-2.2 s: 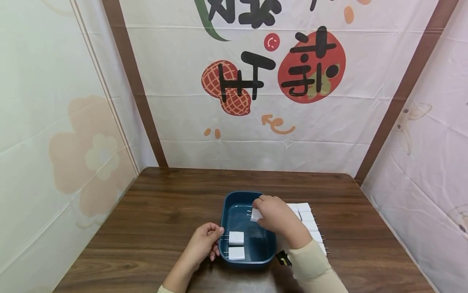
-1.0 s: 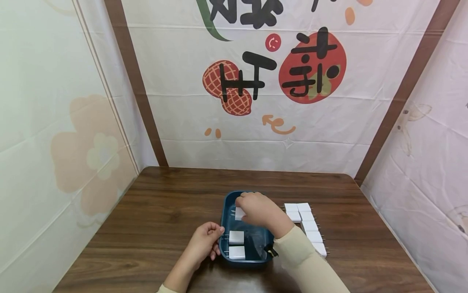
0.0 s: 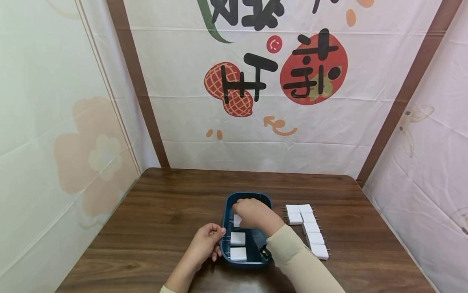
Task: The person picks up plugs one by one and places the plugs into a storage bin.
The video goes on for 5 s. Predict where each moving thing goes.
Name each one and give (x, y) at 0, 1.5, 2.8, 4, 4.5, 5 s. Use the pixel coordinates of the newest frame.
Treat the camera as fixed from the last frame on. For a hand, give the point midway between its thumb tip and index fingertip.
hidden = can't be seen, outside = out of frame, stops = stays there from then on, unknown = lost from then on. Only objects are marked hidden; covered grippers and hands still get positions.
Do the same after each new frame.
white plug adapter: (238, 221) (236, 228) stops
right hand: (227, 220) (226, 229) (226, 224) (243, 219) (250, 220) (259, 216)

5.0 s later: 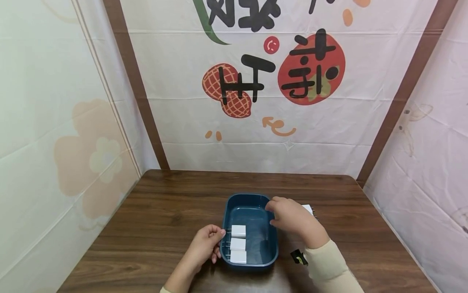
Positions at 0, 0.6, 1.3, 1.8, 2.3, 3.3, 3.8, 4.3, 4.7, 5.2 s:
right hand: (258, 217) (267, 215) (277, 218) (280, 219) (282, 219) (281, 218) (280, 220) (279, 217) stops

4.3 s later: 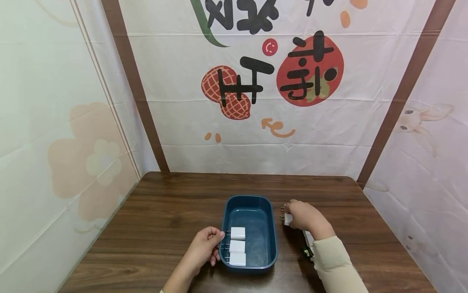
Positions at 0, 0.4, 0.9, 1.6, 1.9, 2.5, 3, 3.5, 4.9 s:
white plug adapter: (289, 219) (287, 218) (286, 216) (277, 209) (269, 207) (255, 207) (249, 209) (245, 211) (240, 217)
right hand: (279, 218) (278, 218) (276, 217) (265, 211) (259, 207) (245, 207) (239, 209) (234, 211) (229, 217)

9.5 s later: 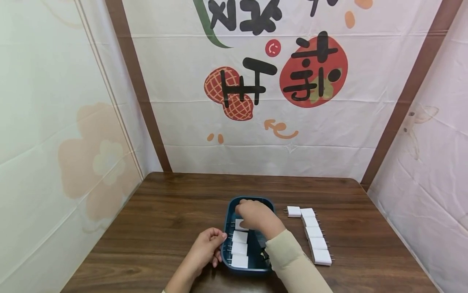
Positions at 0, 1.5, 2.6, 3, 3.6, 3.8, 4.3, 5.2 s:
right hand: (228, 221) (240, 215) (264, 207) (271, 207) (276, 208) (277, 207) (279, 209) (281, 210)

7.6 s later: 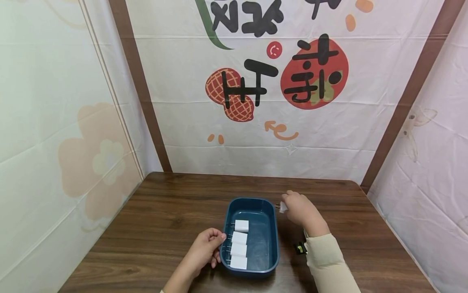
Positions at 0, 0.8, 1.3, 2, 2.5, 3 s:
white plug adapter: (283, 208) (278, 206) (271, 204) (261, 203) (255, 202) (250, 204)
right hand: (274, 206) (267, 205) (260, 202) (250, 202) (244, 201) (238, 201)

